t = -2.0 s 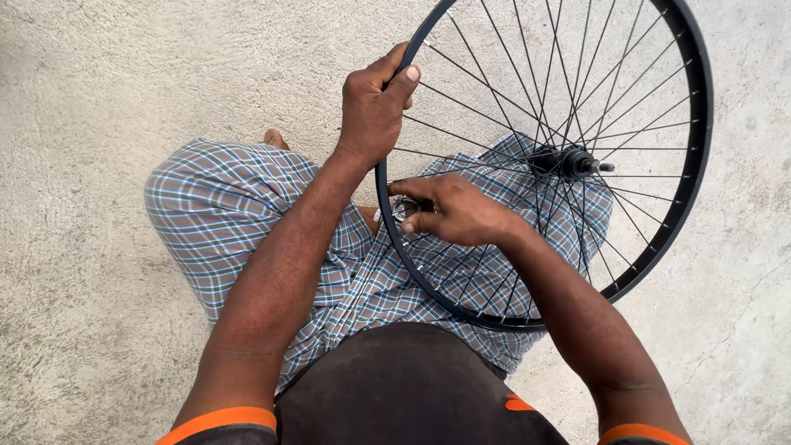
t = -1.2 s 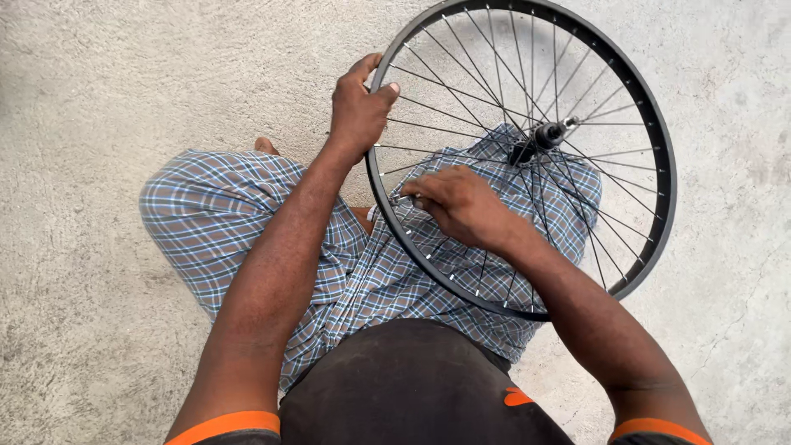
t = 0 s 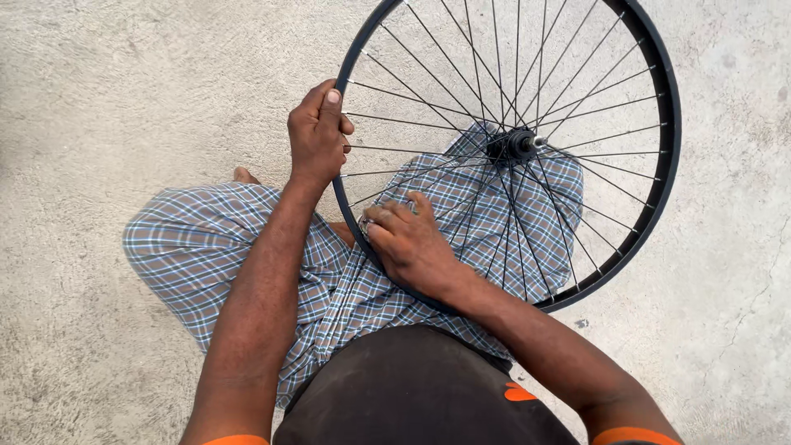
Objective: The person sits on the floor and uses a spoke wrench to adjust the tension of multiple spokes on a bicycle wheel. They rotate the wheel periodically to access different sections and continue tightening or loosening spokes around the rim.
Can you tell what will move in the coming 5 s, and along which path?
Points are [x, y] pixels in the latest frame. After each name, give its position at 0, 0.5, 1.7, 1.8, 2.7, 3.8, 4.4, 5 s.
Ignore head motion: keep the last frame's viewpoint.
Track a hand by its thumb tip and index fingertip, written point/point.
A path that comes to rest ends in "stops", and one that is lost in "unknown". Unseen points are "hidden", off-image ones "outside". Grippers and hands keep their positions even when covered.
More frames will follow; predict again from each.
black spoked bicycle wheel: [510, 143] [503, 151] [481, 159] [484, 157] [475, 161] stops
round metal spoke wrench: [368, 226] [364, 235] [363, 221] [355, 219] [339, 231] [351, 228] [344, 231] [341, 229]
left hand: [334, 88]/[344, 79] [324, 96]/[335, 82] [342, 112]/[331, 81] [344, 108]/[331, 74] [341, 113]/[323, 78] [336, 110]/[325, 76] [337, 110]/[323, 78] [326, 107]/[314, 77]
right hand: [374, 238]/[366, 227] [370, 245]/[358, 222] [366, 224]/[363, 210] [356, 222]/[353, 212] [347, 242]/[341, 232] [360, 231]/[354, 221] [353, 216]/[356, 230] [346, 241]/[345, 214]

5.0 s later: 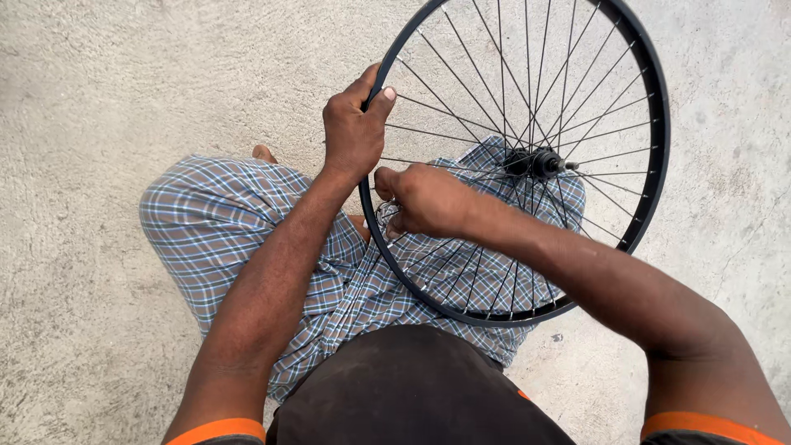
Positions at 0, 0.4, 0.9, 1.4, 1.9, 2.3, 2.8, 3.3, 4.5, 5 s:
black spoked bicycle wheel: [528, 159] [535, 163] [537, 175] [536, 175] [538, 170] [539, 171] [541, 173] [537, 173] [529, 171] [523, 161]
round metal spoke wrench: [388, 214] [402, 208] [425, 240] [410, 224] [404, 216] [393, 224] [390, 222] [388, 219] [395, 225] [385, 177]
left hand: [392, 91]/[382, 60] [405, 96]/[395, 64] [404, 101]/[402, 66] [403, 104]/[396, 68] [399, 94]/[395, 61] [401, 96]/[396, 66] [402, 98]/[399, 68] [401, 100]/[396, 64] [405, 102]/[394, 67] [400, 93]/[389, 71]
right hand: [392, 226]/[393, 199] [411, 208]/[410, 205] [427, 245]/[428, 233] [417, 226]/[409, 219] [418, 220]/[401, 209] [392, 235]/[388, 203] [399, 218]/[404, 222] [392, 220]/[391, 212] [394, 236]/[389, 209] [385, 189]/[385, 159]

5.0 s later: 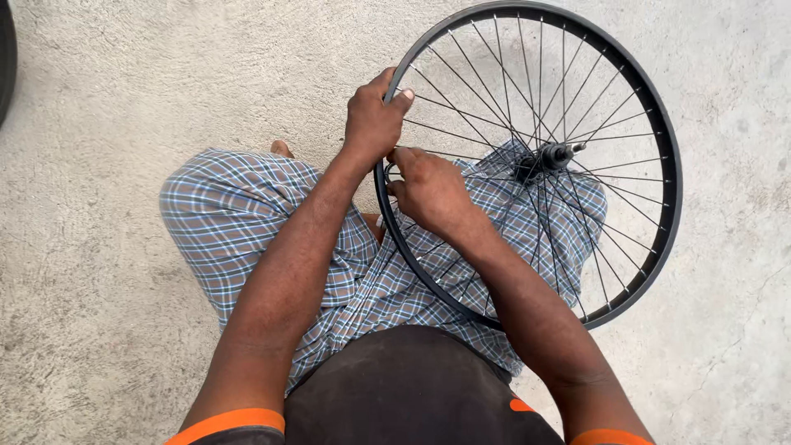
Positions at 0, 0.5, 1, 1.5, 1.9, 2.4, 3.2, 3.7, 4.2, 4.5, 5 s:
black spoked bicycle wheel: [538, 163] [545, 161] [542, 165] [545, 161] [549, 163] [550, 164] [542, 171] [543, 174] [543, 171] [542, 173] [536, 180]
round metal spoke wrench: [394, 174] [416, 168] [399, 199] [395, 199] [433, 193] [401, 202] [413, 205] [414, 206] [417, 205] [429, 202] [446, 236]
left hand: [414, 90]/[404, 67] [415, 90]/[408, 57] [413, 95]/[403, 59] [410, 94]/[401, 58] [414, 94]/[406, 55] [413, 93]/[406, 55] [447, 169]/[441, 120] [442, 177]/[449, 126] [434, 174]/[448, 126] [445, 148]/[436, 104] [411, 108]/[402, 109]
right hand: [394, 187]/[395, 156] [417, 174]/[418, 169] [398, 197]/[399, 194] [404, 198]/[405, 205] [437, 204]/[435, 192] [409, 208]/[409, 194] [418, 218]/[419, 212] [418, 219]/[418, 211] [422, 218]/[423, 211] [429, 218]/[431, 207] [448, 254]/[453, 244]

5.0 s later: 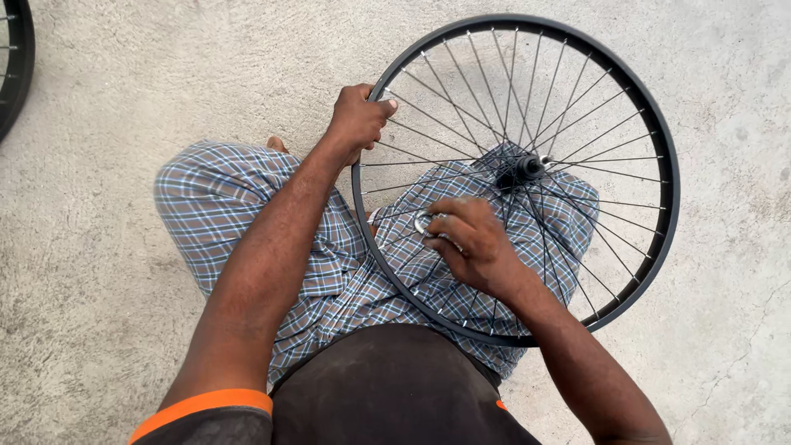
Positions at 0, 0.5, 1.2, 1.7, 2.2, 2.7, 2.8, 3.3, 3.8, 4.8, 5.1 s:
black spoked bicycle wheel: [519, 176] [514, 166] [511, 141] [518, 178] [516, 180] [514, 176] [515, 170] [524, 165] [523, 168] [522, 167] [523, 158]
round metal spoke wrench: [424, 224] [412, 238] [392, 182] [397, 173] [367, 183] [366, 176] [370, 155] [391, 168] [380, 173] [380, 204] [379, 166]
left hand: [397, 104]/[390, 106] [399, 86]/[386, 51] [378, 101]/[362, 67] [380, 59]/[395, 58] [384, 69]/[394, 64] [394, 76]/[391, 60] [393, 84]/[386, 64] [403, 72]/[404, 52] [400, 79]/[400, 54] stops
right hand: [427, 242]/[431, 231] [417, 253]/[411, 246] [399, 192]/[401, 187] [403, 179]/[404, 171] [367, 170]/[372, 172] [374, 170]/[377, 168] [373, 159]/[377, 150] [394, 170]/[393, 164] [376, 185]/[382, 165] [375, 208]/[374, 185] [377, 182]/[380, 154]

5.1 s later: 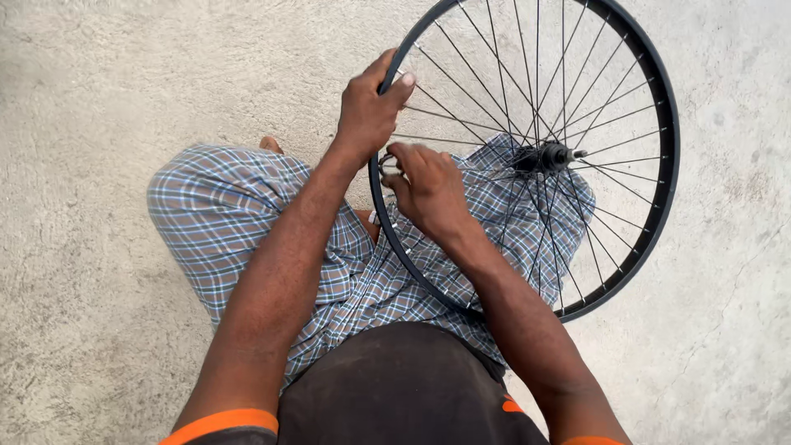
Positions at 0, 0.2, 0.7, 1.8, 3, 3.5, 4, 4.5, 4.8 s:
black spoked bicycle wheel: [535, 156] [541, 150] [539, 155] [545, 154] [546, 146] stops
round metal spoke wrench: [391, 167] [387, 160] [390, 161] [398, 187] [406, 146] [392, 143] [424, 165] [400, 175] [397, 162]
left hand: [411, 78]/[405, 49] [403, 66]/[402, 49] [401, 65]/[404, 47] [413, 76]/[409, 47] [405, 58]/[403, 40] [402, 61]/[403, 45] [413, 84]/[403, 48] [405, 88]/[399, 52] [408, 73]/[400, 44]
right hand: [388, 184]/[391, 155] [397, 158]/[399, 154] [388, 175]/[405, 159] [404, 182]/[398, 173] [406, 149]/[408, 142] [394, 142]/[405, 145] [431, 173]/[427, 168] [402, 188]/[400, 178] [408, 157]/[411, 146]

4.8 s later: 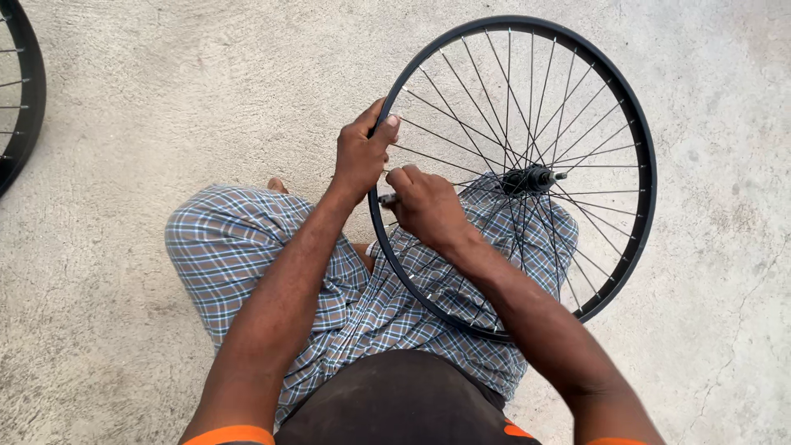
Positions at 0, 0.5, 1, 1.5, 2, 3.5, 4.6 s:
round metal spoke wrench: [388, 200] [388, 161] [397, 189] [389, 200] [393, 176] [391, 200] [401, 221]
left hand: [395, 124]/[389, 101] [379, 105]/[386, 97] [392, 128]/[385, 98] [392, 131]/[383, 100] [382, 127]/[381, 115] [393, 134]/[382, 102] [392, 135]/[381, 103]
right hand: [397, 195]/[400, 186] [383, 180]/[389, 159] [405, 194]/[405, 189] [386, 217]/[385, 193] [387, 177]/[390, 169] [391, 216]/[398, 192] [398, 233]/[395, 211]

